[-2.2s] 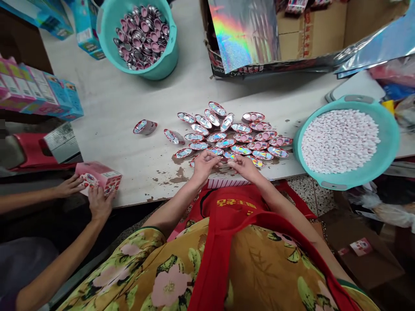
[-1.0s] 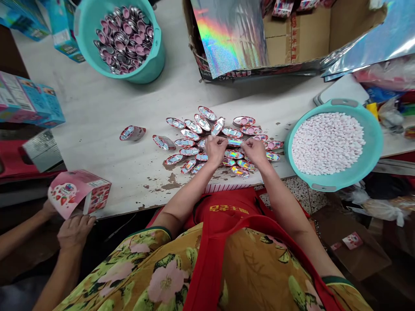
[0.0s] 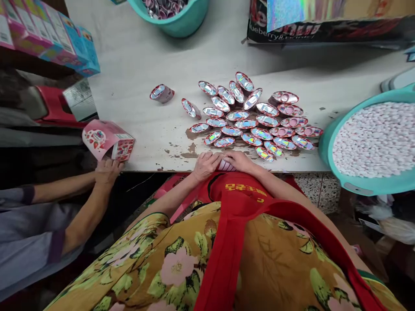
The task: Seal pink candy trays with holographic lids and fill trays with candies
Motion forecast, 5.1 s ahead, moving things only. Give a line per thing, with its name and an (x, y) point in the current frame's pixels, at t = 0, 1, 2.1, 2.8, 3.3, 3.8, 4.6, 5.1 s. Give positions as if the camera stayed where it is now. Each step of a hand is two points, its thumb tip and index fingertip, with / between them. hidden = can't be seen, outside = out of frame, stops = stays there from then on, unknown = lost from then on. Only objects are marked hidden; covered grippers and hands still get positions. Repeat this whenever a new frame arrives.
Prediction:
small holographic sticker sheet: (224, 165) (243, 166) (243, 166) (260, 193) (248, 194) (239, 193) (248, 214) (251, 209)
left hand: (220, 162)/(224, 160) (246, 124)/(240, 126) (249, 117)/(245, 118) (233, 202)/(231, 200) (230, 170)/(223, 167) (224, 167)/(221, 166) (268, 217)/(277, 207) (265, 202)/(265, 200)
right hand: (224, 159)/(223, 162) (253, 131)/(257, 137) (291, 134)/(293, 138) (289, 207)/(296, 203) (277, 203)/(280, 195) (261, 204)/(271, 192) (269, 223)/(267, 211) (275, 211)/(272, 209)

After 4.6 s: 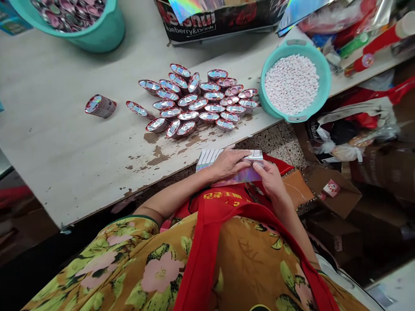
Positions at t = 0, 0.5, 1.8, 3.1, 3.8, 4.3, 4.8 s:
small holographic sticker sheet: (232, 167) (234, 164) (218, 161) hidden hidden hidden hidden
large bunch of sealed candy trays: (189, 102) (189, 102) (189, 102) (195, 107) (185, 111) (158, 116) (135, 113)
left hand: (251, 164)/(254, 155) (244, 157)/(244, 157) (198, 168)/(197, 173) (221, 100)/(217, 92) (204, 88)/(198, 83) (166, 95)/(164, 93) (192, 146)/(193, 140)
right hand: (252, 164)/(247, 160) (254, 156)/(251, 158) (231, 164)/(231, 165) (224, 133)/(232, 112) (210, 132)/(214, 102) (187, 125)/(176, 102) (219, 142)/(203, 141)

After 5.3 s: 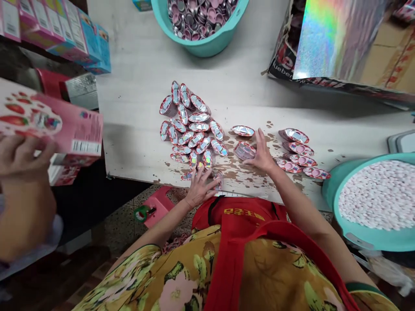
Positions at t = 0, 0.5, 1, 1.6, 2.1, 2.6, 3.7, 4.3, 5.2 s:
small holographic sticker sheet: hidden hidden hidden hidden hidden (245, 194) (245, 194) (245, 194) (236, 189)
large bunch of sealed candy trays: (193, 130) (196, 134) (186, 125) stops
small bunch of pink candy trays: (300, 155) (300, 155) (300, 155) (292, 158) (277, 154) (276, 149) stops
holographic lid sticker: hidden hidden hidden hidden hidden hidden (294, 204) (297, 182) (295, 182)
left hand: (216, 189)/(219, 177) (219, 190)/(225, 184) (198, 186)/(199, 170) (289, 174)/(311, 159) (268, 175)/(277, 156) (233, 180)/(234, 178) (283, 187)/(269, 180) (278, 166)/(275, 168) (261, 191)/(262, 189)
right hand: (240, 162)/(251, 131) (232, 157)/(232, 144) unknown

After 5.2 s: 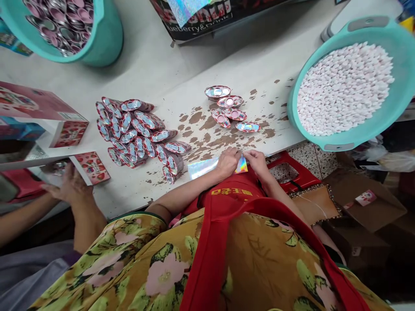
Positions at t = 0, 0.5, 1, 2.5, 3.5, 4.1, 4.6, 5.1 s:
small holographic sticker sheet: (217, 166) (219, 165) (220, 163) (214, 166) (227, 167) (222, 170) (220, 167) (225, 164)
holographic lid sticker: hidden (236, 153) (224, 130) (220, 117) (220, 117) (220, 117) (220, 117) hidden
holographic lid sticker: hidden hidden hidden hidden hidden hidden (227, 158) (232, 115)
left hand: (239, 155)/(241, 153) (240, 154)/(234, 154) (219, 124)/(216, 125) (235, 169)/(233, 169) (227, 106)/(222, 107) (226, 161)/(227, 161) (226, 156)/(220, 156) (221, 111)/(220, 113)
right hand: (243, 153)/(244, 156) (244, 149)/(243, 150) (230, 131)/(232, 136) (237, 152)/(236, 154) (244, 116)/(247, 118) (232, 158)/(234, 162) (233, 151)/(232, 153) (237, 115)/(241, 121)

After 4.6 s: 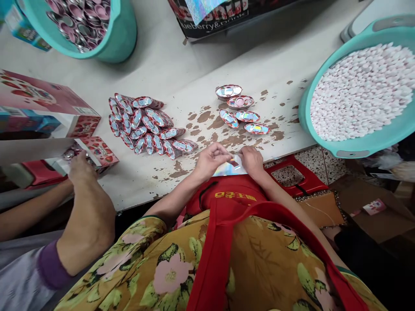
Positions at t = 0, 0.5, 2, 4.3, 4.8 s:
large bunch of sealed candy trays: (146, 126) (146, 126) (145, 125) (194, 100) (194, 100)
small bunch of pink candy trays: (240, 111) (240, 111) (185, 127) hidden hidden
holographic lid sticker: (235, 160) (243, 117) hidden hidden hidden
left hand: (234, 158)/(229, 158) (231, 112)/(231, 114) (189, 115)/(190, 109) unknown
right hand: (240, 152)/(239, 154) (248, 117)/(251, 123) (189, 145)/(191, 107) outside unknown

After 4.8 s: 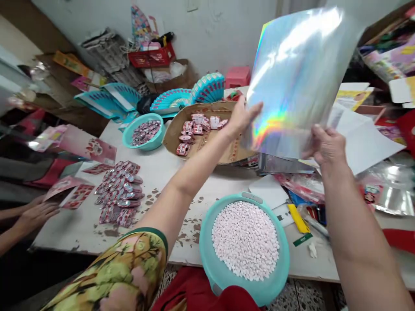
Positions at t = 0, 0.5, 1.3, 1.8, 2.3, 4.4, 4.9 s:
large holographic sheet: (298, 82) (290, 135) stops
large holographic sheet: (308, 95) (291, 124) (291, 124) hidden hidden hidden hidden
yellow utility knife: (298, 219) (298, 219) (287, 213) hidden hidden hidden hidden
left hand: (260, 103)/(255, 96) (191, 171)/(191, 162) (177, 188)/(176, 179) unknown
right hand: (308, 126)/(309, 131) (304, 163)/(322, 157) (279, 226)/(287, 218) unknown

